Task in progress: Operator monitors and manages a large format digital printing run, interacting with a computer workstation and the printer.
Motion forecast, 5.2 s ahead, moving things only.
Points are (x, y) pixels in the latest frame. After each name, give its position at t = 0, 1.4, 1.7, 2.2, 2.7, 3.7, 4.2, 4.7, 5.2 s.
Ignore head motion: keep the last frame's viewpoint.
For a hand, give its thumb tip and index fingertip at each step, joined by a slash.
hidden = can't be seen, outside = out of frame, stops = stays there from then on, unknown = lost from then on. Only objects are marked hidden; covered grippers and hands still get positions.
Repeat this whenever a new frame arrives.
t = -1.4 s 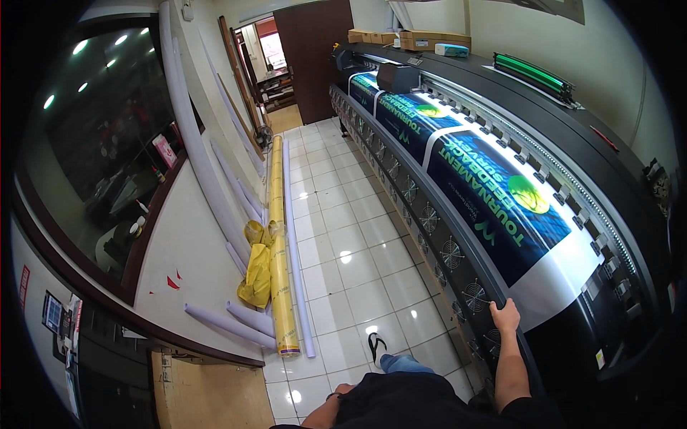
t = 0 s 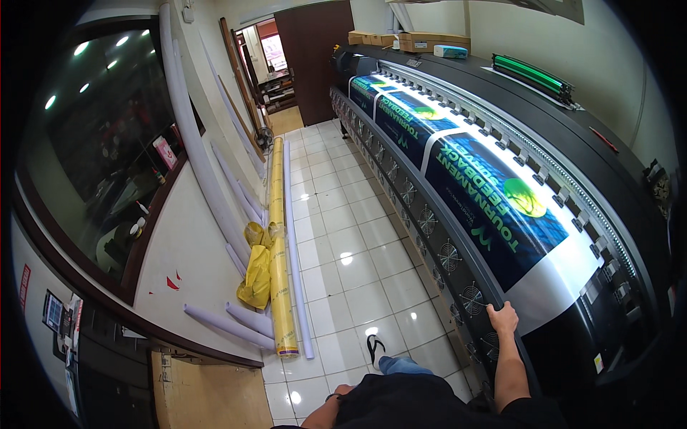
left hand: (355, 387)/(350, 392) (371, 379)/(364, 384) (367, 376)/(362, 381) (359, 375)/(353, 380) stops

